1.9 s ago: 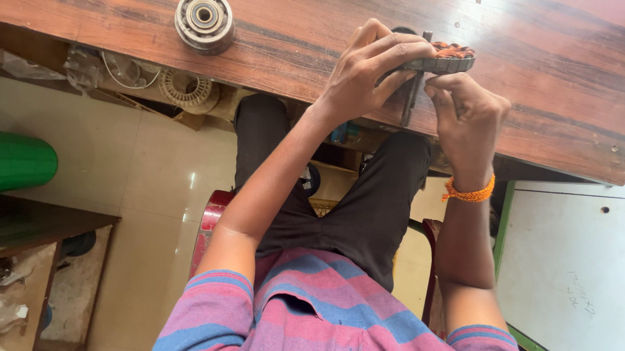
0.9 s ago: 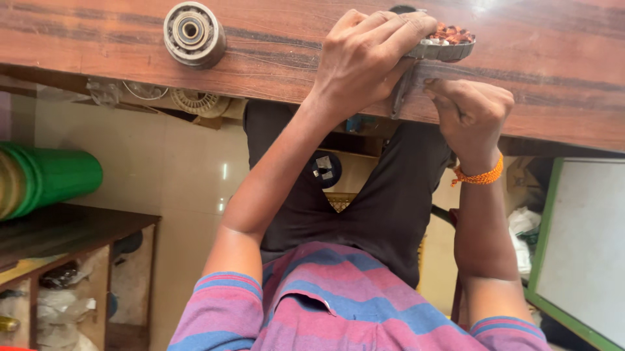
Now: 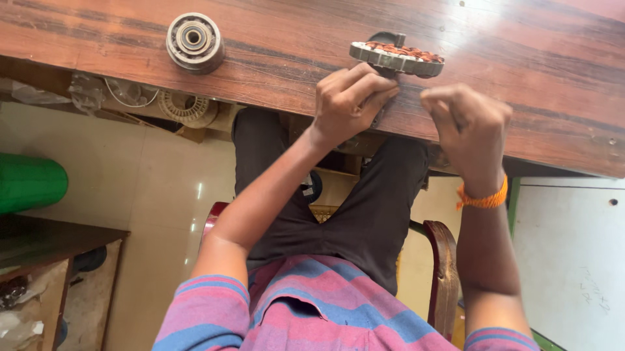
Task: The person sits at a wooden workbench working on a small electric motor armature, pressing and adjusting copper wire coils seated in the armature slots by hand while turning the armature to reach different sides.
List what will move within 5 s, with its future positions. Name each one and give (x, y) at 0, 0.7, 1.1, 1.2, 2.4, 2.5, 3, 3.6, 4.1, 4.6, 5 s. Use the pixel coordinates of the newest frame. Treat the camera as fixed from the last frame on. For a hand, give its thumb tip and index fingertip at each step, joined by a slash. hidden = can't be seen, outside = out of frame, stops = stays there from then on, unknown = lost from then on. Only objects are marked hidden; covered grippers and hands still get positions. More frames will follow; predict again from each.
round motor armature with copper coils: (396, 59) (397, 57) (401, 66) (399, 67) (393, 63) (393, 63) (404, 66) (409, 72) (398, 66) (396, 63) (401, 64)
left hand: (394, 91)/(389, 88) (403, 80)/(398, 81) (405, 82)/(419, 44) (404, 84)/(412, 43) (397, 89)/(390, 89) (399, 90)/(393, 88) (420, 90)/(431, 58) (412, 90)/(425, 61) (403, 98)/(393, 100) (402, 87)/(393, 87) (396, 90)/(409, 81)
right hand: (428, 98)/(430, 98) (423, 20)/(425, 24) (452, 36)/(451, 41) (454, 44)/(453, 50) (416, 70)/(423, 72) (415, 55)/(418, 58) (439, 40)/(442, 41) (412, 108)/(409, 111) (431, 98)/(434, 100) (418, 44)/(414, 38) (428, 35)/(430, 41)

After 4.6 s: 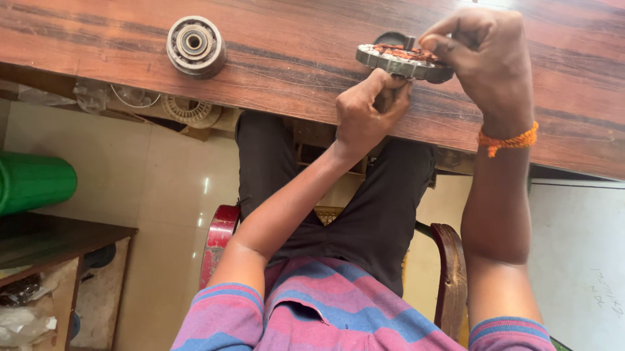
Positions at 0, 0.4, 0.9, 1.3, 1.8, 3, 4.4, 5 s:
round motor armature with copper coils: (404, 61) (410, 64) (412, 75) (410, 70) (403, 66) (413, 71) (401, 61) (405, 63)
left hand: (410, 86)/(401, 86) (404, 90)/(418, 83) (414, 100)/(425, 74) (408, 110)/(424, 106) (409, 106)/(404, 97) (429, 98)/(439, 63) (408, 93)/(405, 92) (409, 89)/(406, 88)
right hand: (428, 41)/(424, 36) (438, 31)/(440, 37) (433, 98)/(439, 96) (419, 118)/(418, 118) (431, 86)/(439, 87) (453, 46)/(457, 49) (426, 49)/(431, 54) (442, 30)/(444, 34)

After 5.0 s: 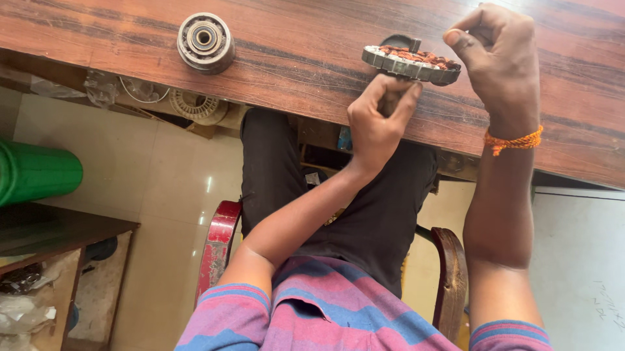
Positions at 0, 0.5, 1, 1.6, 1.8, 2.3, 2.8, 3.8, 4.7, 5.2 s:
left hand: (415, 91)/(412, 90) (423, 89)/(427, 36) (420, 89)/(441, 62) (418, 97)/(411, 95) (413, 91)/(407, 96) (413, 83)/(411, 82) (429, 88)/(437, 37) (407, 85)/(399, 89) (430, 87)/(441, 63) (421, 99)/(417, 96)
right hand: (449, 34)/(451, 37) (457, 89)/(460, 89) (422, 110)/(418, 106) (433, 75)/(439, 80) (429, 56)/(435, 56) (443, 27)/(447, 24) (456, 83)/(458, 83) (435, 41)/(438, 46) (439, 101)/(440, 104) (445, 115)/(449, 115)

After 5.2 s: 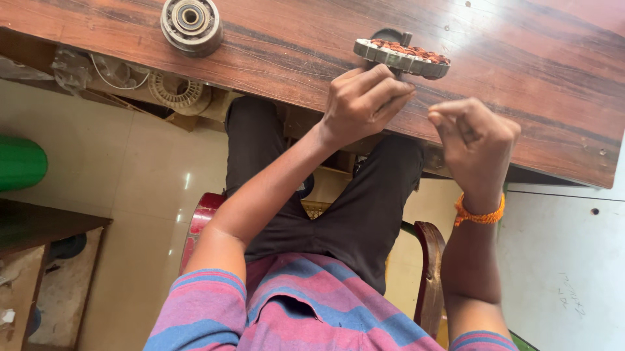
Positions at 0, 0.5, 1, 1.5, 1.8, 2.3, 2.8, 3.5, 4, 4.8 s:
round motor armature with copper coils: (401, 58) (399, 55) (406, 60) (402, 57) (399, 56) (400, 59) (404, 72) (386, 70) (379, 71) (396, 68)
left hand: (410, 94)/(406, 90) (399, 75)/(395, 81) (423, 80)/(431, 29) (407, 91)/(413, 85) (408, 85)/(400, 83) (408, 87)/(403, 92) (390, 91)/(396, 48) (380, 99)/(375, 97) (374, 90)/(367, 97) (383, 88)/(392, 58)
right hand: (433, 111)/(437, 111) (426, 33)/(428, 33) (450, 58)/(452, 60) (415, 106)/(417, 101) (428, 83)/(434, 85) (433, 31)/(435, 32) (418, 83)/(421, 88) (391, 132)/(397, 130) (395, 51)/(400, 50) (415, 36)/(414, 40)

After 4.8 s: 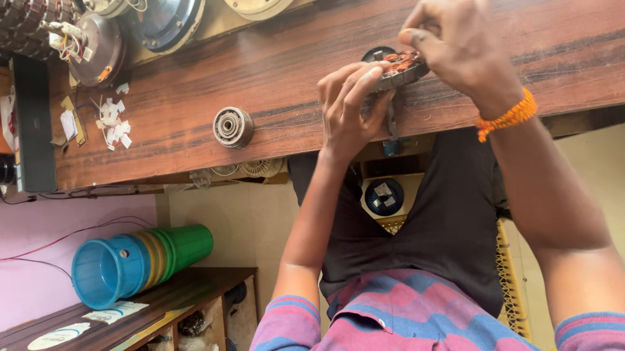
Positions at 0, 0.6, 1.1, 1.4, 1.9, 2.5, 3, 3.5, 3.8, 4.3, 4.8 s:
round motor armature with copper coils: (391, 70) (393, 74) (386, 70) (387, 68) (387, 69) (387, 68) (400, 70) (406, 66) (399, 65) (395, 64) (402, 64)
left hand: (394, 89)/(375, 69) (394, 95)/(387, 70) (408, 113)/(403, 98) (403, 96)/(397, 95) (396, 88)/(394, 96) (407, 92)/(400, 92) (421, 85)/(387, 42) (423, 84)/(411, 49) (420, 96)/(419, 89) (413, 79)/(403, 88) (433, 72)/(432, 51)
right hand: (402, 30)/(405, 32) (427, 98)/(426, 94) (405, 123)/(400, 120) (429, 92)/(428, 93) (390, 42)/(398, 40) (415, 17)/(417, 19) (450, 31)/(453, 33) (439, 95)/(435, 94) (442, 108)/(437, 108) (412, 39)/(415, 37) (444, 18)/(444, 14)

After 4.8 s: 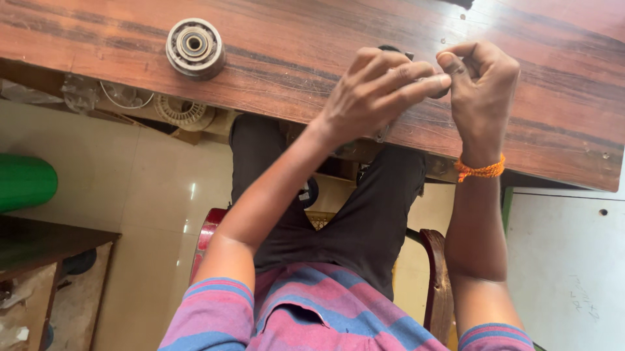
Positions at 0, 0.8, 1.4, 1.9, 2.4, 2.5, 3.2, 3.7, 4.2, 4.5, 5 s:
round motor armature with copper coils: (405, 76) (412, 82) (404, 74) (403, 71) (403, 69) (402, 66) (410, 77) (410, 75) (396, 88) (394, 79) (403, 56)
left hand: (421, 97)/(444, 78) (422, 104)/(436, 67) (411, 107)/(420, 101) (408, 95)/(402, 98) (421, 96)/(415, 101) (418, 96)/(424, 87) (424, 93)/(432, 70) (420, 91)/(433, 44) (409, 118)/(417, 110) (404, 109)/(408, 104) (415, 80)/(416, 71)
right hand: (444, 55)/(444, 51) (449, 98)/(450, 100) (424, 126)/(425, 123) (439, 76)/(446, 81) (440, 32)/(445, 37) (444, 40)/(446, 43) (449, 81)/(455, 86) (430, 107)/(431, 107) (431, 138)/(431, 132) (414, 122)/(415, 121) (432, 77)/(430, 74)

